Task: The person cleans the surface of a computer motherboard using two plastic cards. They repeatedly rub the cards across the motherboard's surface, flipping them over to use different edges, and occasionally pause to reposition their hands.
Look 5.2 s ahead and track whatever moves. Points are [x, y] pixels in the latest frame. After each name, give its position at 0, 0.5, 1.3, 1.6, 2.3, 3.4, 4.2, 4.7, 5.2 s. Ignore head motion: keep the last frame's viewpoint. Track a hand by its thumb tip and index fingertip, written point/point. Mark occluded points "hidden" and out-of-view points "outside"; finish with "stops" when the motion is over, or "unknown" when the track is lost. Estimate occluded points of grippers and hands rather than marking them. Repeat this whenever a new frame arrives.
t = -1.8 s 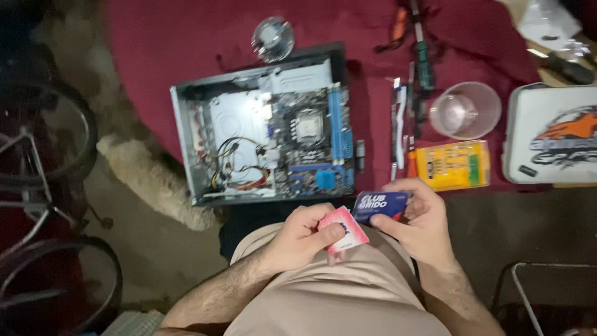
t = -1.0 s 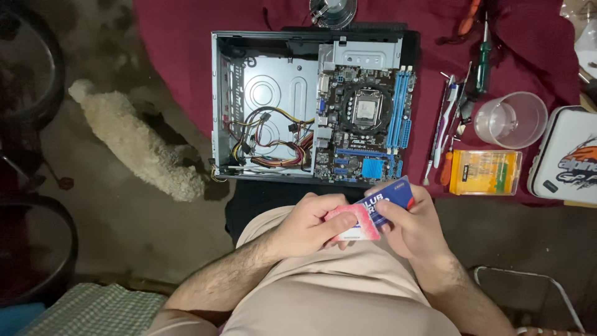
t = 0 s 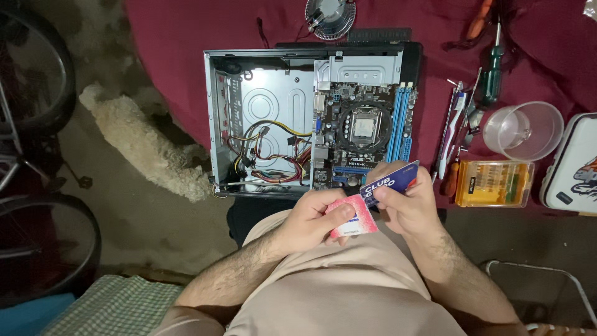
pink and white plastic card: [352, 216] [351, 219] [346, 217] [347, 220] [351, 233] [345, 218] [344, 218] [341, 214] [342, 209]
blue Club Grido card: [390, 184] [393, 192] [407, 196] [410, 200] [389, 214] [391, 178] [385, 191] [383, 200] [398, 188]
left hand: [353, 210]/[351, 226] [352, 211]/[352, 227] [347, 209]/[344, 227] [349, 213]/[346, 229] [353, 228]/[351, 243] [344, 210]/[345, 221] [343, 210]/[347, 220] [339, 207]/[345, 216] [337, 201]/[343, 209]
right hand: [371, 192]/[377, 183] [374, 202]/[381, 190] [394, 202]/[400, 194] [417, 215]/[411, 197] [385, 242]/[397, 208] [378, 184]/[384, 172] [367, 193]/[372, 187] [363, 198]/[365, 192] [387, 196]/[401, 176]

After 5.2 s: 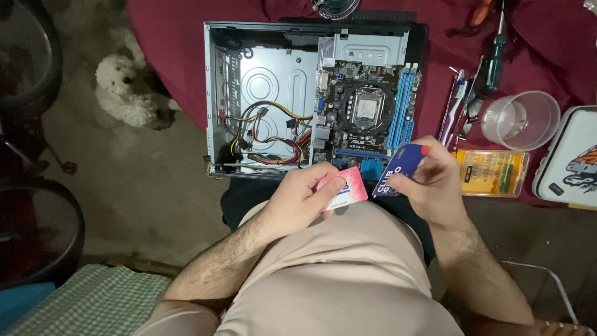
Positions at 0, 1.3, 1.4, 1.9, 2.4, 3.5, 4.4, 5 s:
pink and white plastic card: [342, 189] [346, 182] [346, 183] [344, 180] [344, 183] [343, 181] [338, 177] [339, 168]
blue Club Grido card: [399, 170] [397, 186] [397, 186] [403, 185] [397, 171] [401, 169] [398, 174] [386, 172]
left hand: [338, 180]/[344, 189] [340, 177]/[348, 186] [340, 177]/[348, 186] [337, 174]/[344, 183] [338, 178]/[342, 189] [337, 177]/[343, 186] [332, 173]/[340, 174] [335, 165]/[342, 166]
right hand: [387, 178]/[402, 158] [382, 189]/[404, 190] [382, 189]/[404, 190] [385, 180]/[411, 183] [387, 178]/[401, 145] [396, 177]/[405, 142] [391, 179]/[408, 152] [382, 174]/[388, 144]

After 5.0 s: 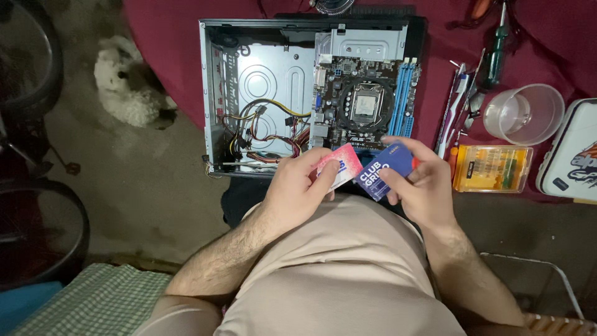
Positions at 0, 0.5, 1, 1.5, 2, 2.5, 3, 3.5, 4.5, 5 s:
pink and white plastic card: [337, 167] [327, 160] [325, 163] [324, 163] [319, 160] [318, 160] [318, 161] [318, 160] [318, 161] [321, 166]
blue Club Grido card: [385, 170] [405, 122] [395, 98] [397, 100] [399, 104] [396, 112] [383, 101] [381, 101] [383, 108] [392, 107]
left hand: [333, 164]/[341, 165] [322, 157]/[327, 162] [321, 161]/[320, 169] [320, 162]/[319, 169] [313, 158]/[313, 165] [314, 157]/[314, 165] [315, 159]/[315, 167] [314, 157]/[314, 166] [316, 158]/[315, 165] [320, 163]/[317, 168]
right hand: [381, 172]/[386, 142] [405, 121]/[410, 95] [395, 97]/[401, 70] [399, 97]/[404, 74] [397, 116]/[405, 106] [391, 125]/[396, 114] [378, 112]/[375, 97] [376, 112]/[377, 100] [376, 120]/[378, 109] [395, 117]/[387, 105]

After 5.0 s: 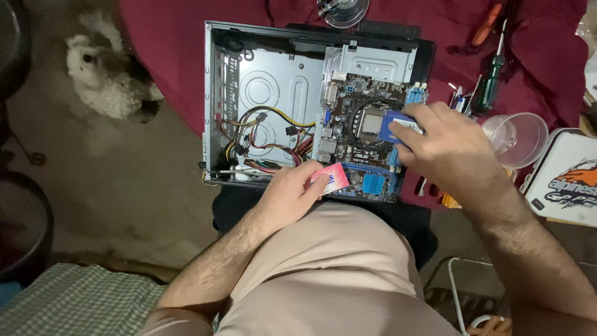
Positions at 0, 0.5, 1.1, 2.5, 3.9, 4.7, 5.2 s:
pink and white plastic card: [325, 180] [323, 180] [306, 165] [293, 87] stops
blue Club Grido card: [402, 128] [400, 126] [386, 175] [381, 179] [377, 182] [354, 189] [335, 171]
left hand: [325, 178]/[320, 181] [323, 177]/[317, 182] [296, 170]/[305, 157] [335, 131]/[345, 113] [291, 103]/[285, 80] [349, 191]/[350, 191] [335, 179]/[334, 161]
right hand: [404, 137]/[397, 126] [399, 134]/[394, 122] [391, 178]/[386, 170] [375, 181]/[378, 175] [377, 182]/[378, 179] [364, 212]/[374, 191] [402, 167]/[408, 163]

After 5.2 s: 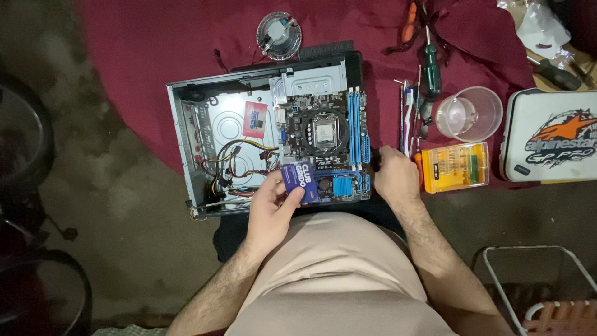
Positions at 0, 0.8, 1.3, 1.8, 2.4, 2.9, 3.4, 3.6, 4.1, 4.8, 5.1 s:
blue Club Grido card: [299, 183] [280, 152] [272, 140] stops
left hand: [300, 190]/[297, 174] [285, 160]/[290, 153] [283, 152]/[279, 139] stops
right hand: [376, 166]/[381, 162] [338, 147]/[339, 136] [347, 136]/[344, 132] [349, 132]/[346, 132] [349, 130]/[347, 132] [344, 133]/[343, 133] [340, 128]/[344, 129] stops

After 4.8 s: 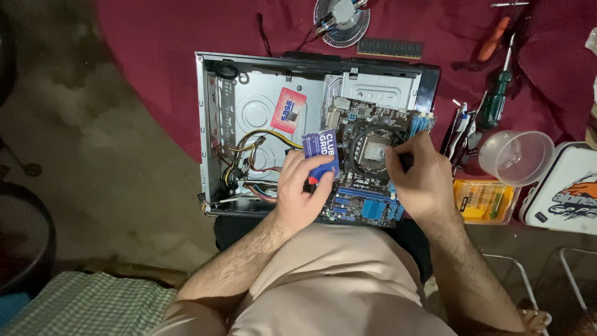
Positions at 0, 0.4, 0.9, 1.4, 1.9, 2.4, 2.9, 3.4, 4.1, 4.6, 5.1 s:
small dark-handled applicator tool: [401, 158] [402, 157] [408, 164] [405, 166] [404, 164] [403, 164] [401, 166] [390, 153] [410, 159] stops
right hand: [391, 150]/[400, 154] [390, 150]/[401, 154] [400, 162]/[396, 154] [393, 166]/[396, 163] [391, 157]/[391, 153] [394, 150]/[393, 152] [394, 154]/[392, 153] [393, 153]/[393, 170] [406, 159]/[401, 154] [404, 160]/[407, 150] [403, 152]/[406, 149]

